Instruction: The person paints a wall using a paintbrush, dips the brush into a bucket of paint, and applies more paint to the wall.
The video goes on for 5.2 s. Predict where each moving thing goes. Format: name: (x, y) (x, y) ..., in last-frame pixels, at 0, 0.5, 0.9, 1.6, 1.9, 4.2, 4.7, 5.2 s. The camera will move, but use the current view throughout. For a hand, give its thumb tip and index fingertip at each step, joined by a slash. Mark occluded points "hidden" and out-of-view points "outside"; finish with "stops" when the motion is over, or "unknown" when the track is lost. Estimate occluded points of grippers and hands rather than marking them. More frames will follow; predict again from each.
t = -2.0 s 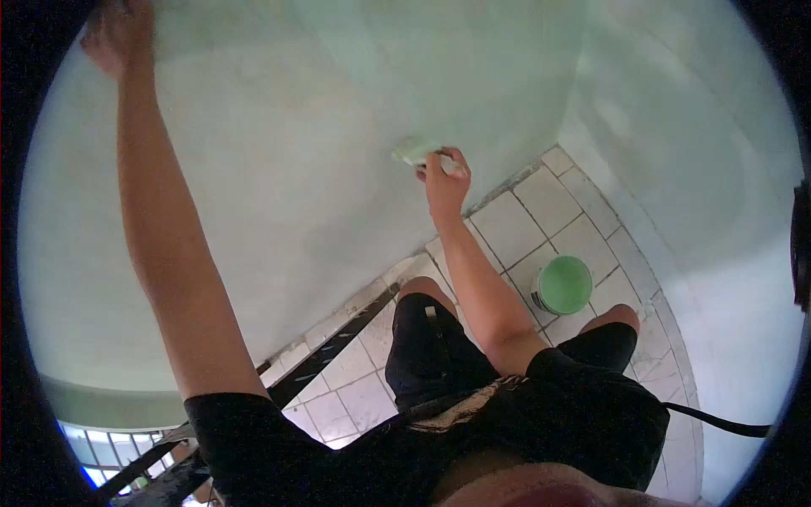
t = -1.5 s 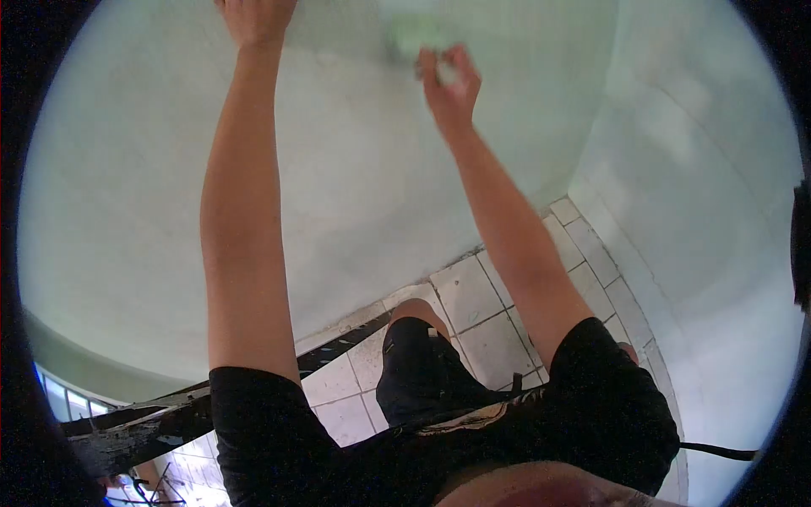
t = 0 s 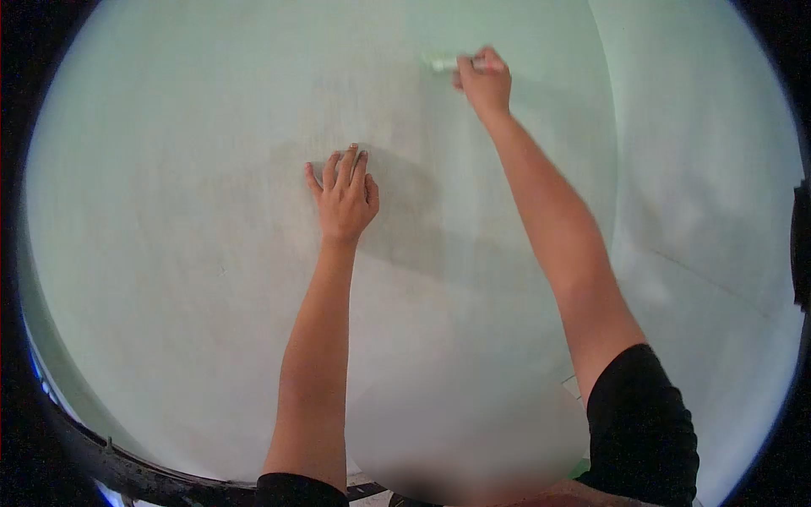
paintbrush with pink-tipped handle: (454, 63) (442, 37) (500, 330) (499, 349) (484, 236) (509, 271) (506, 358) (508, 311)
left hand: (364, 178)/(363, 155) (369, 180)/(367, 155) (383, 176)/(383, 152) (376, 171)/(370, 147) (376, 171)/(371, 147) (380, 168)/(374, 147) (383, 165)/(383, 142) (382, 165)/(380, 142)
right hand: (464, 66)/(474, 76) (465, 27)/(473, 36) (512, 309)/(518, 318) (502, 337)/(509, 345) (502, 217)/(510, 224) (519, 285)/(501, 272) (511, 367)/(506, 357) (513, 311)/(518, 307)

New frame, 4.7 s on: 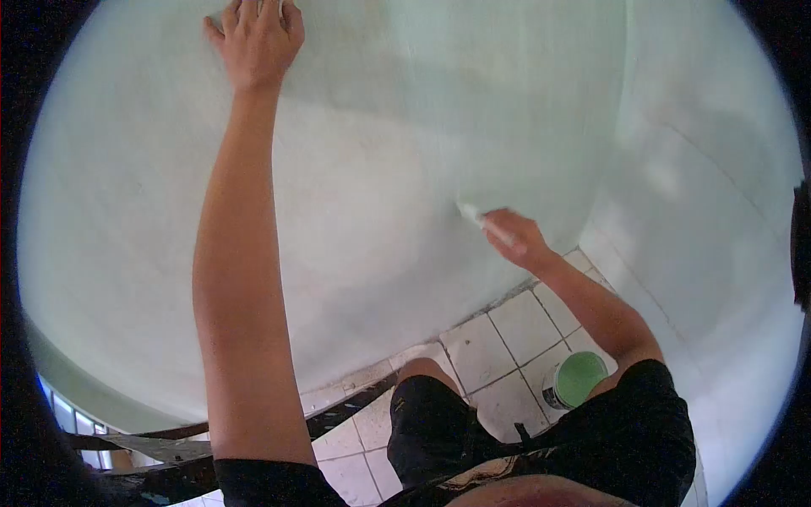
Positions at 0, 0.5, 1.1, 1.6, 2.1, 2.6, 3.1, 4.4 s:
paintbrush with pink-tipped handle: (482, 219) (476, 158) (482, 120) (468, 236) outside outside outside hidden
right hand: (489, 231)/(481, 218) (483, 157)/(490, 153) (476, 106)/(486, 116) (473, 224)/(482, 229) unknown

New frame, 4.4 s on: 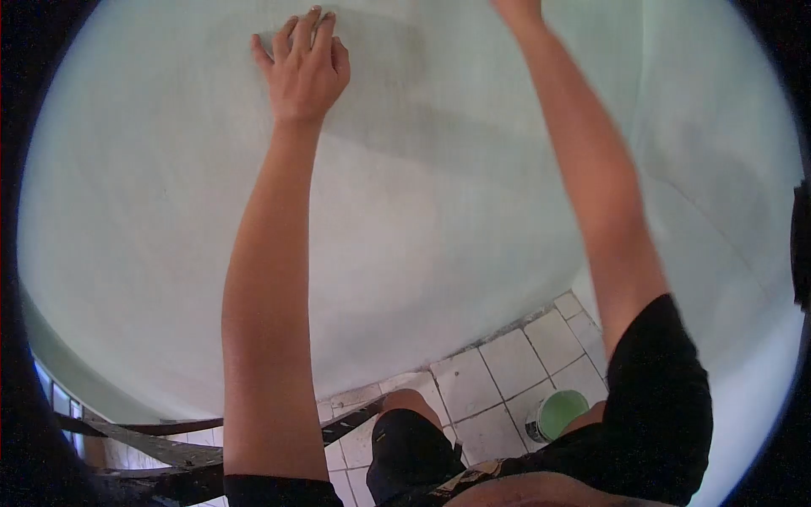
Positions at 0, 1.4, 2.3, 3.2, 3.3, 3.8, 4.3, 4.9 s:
paintbrush with pink-tipped handle: hidden (484, 187) (511, 144) (471, 107) (473, 225) (571, 366) (579, 397) (544, 405)
left hand: (328, 41)/(328, 15) (332, 46)/(324, 20) (332, 40)/(321, 14) (331, 44)/(321, 19) (329, 44)/(319, 19) (321, 21)/(301, 6) (546, 345)/(547, 337) (534, 424)/(528, 410)
right hand: outside (497, 166)/(501, 182) (490, 123)/(493, 132) (480, 110)/(485, 113) (475, 234)/(480, 238) (577, 363)/(583, 361) (583, 390)/(586, 390) (541, 410)/(545, 408)

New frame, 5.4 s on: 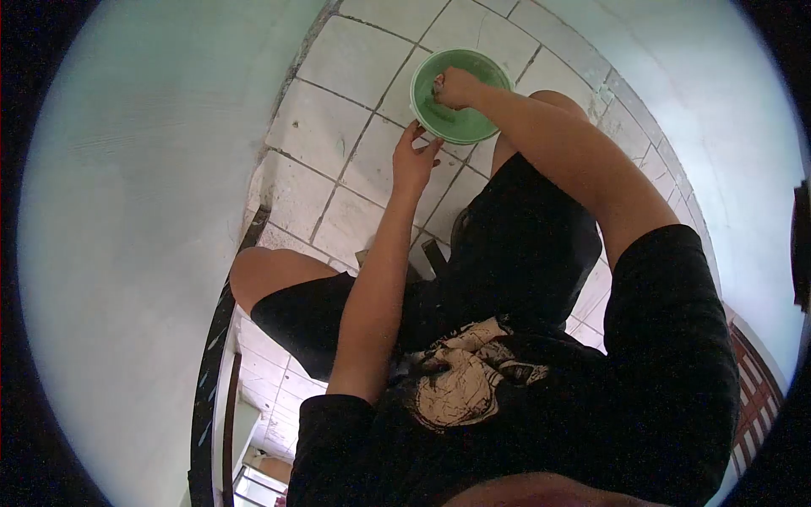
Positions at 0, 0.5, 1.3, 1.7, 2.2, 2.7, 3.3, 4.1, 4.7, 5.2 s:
paintbrush with pink-tipped handle: (441, 101) (453, 87) (449, 93) (442, 87) (469, 74) (482, 59) (495, 82) (494, 85) (144, 114) (89, 127)
bucket of green paint: (460, 98) (460, 99) (468, 97) (471, 93) (470, 77) stops
left hand: (438, 141)/(417, 120) (445, 141)/(416, 118) (445, 139)/(420, 114) (450, 132)/(427, 107) (443, 110)/(430, 88) (53, 228)/(45, 223) (50, 238)/(43, 246) (400, 127)/(411, 97) unknown
right hand: (434, 101)/(446, 94) (449, 93)/(446, 79) (445, 88)/(447, 78) (439, 82)/(445, 75) (465, 66)/(473, 59) (489, 49)/(494, 52) (500, 76)/(508, 75) (492, 85)/(504, 76) (160, 110)/(172, 93) (100, 133)/(110, 117)

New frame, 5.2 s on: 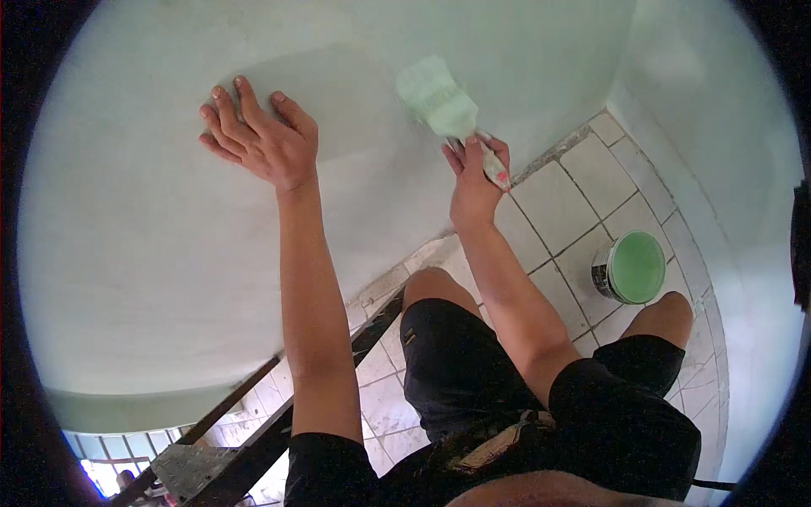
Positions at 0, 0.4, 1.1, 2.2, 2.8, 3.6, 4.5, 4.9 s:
paintbrush with pink-tipped handle: (456, 120) (473, 145) (496, 189) (475, 124) (479, 182) (485, 211) (481, 187) (483, 208)
left hand: (274, 92)/(241, 78) (274, 94)/(243, 80) (274, 95)/(244, 81) (280, 89)/(249, 76) (271, 85)/(244, 76) (251, 88)/(229, 84) (260, 87)/(234, 80) (277, 84)/(247, 76)
right hand: (471, 140)/(480, 138) (477, 146)/(485, 147) (496, 189)/(504, 189) (491, 138)/(500, 142) (483, 183)/(489, 185) (483, 213)/(487, 214) (479, 190)/(486, 191) (486, 215)/(490, 217)

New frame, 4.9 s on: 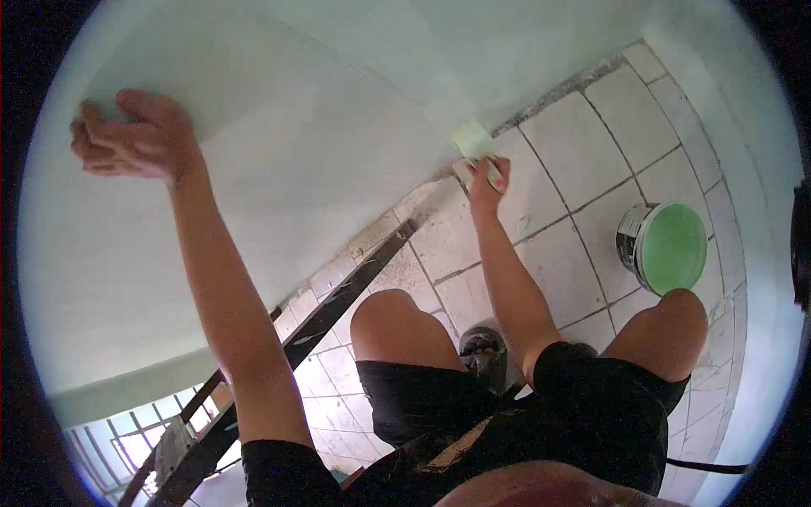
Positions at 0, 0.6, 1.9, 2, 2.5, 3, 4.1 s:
paintbrush with pink-tipped handle: (478, 148) (370, 28) outside outside (442, 77) (439, 115) outside
left hand: (124, 89)/(91, 104) (124, 97)/(88, 106) (119, 101)/(84, 111) (121, 103)/(90, 109) (121, 100)/(91, 107) (120, 101)/(83, 115) (120, 109)/(84, 119)
right hand: (481, 158)/(487, 160) (385, 52)/(411, 54) outside (342, 1)/(380, 1) (446, 75)/(464, 77) (445, 126)/(457, 124) outside

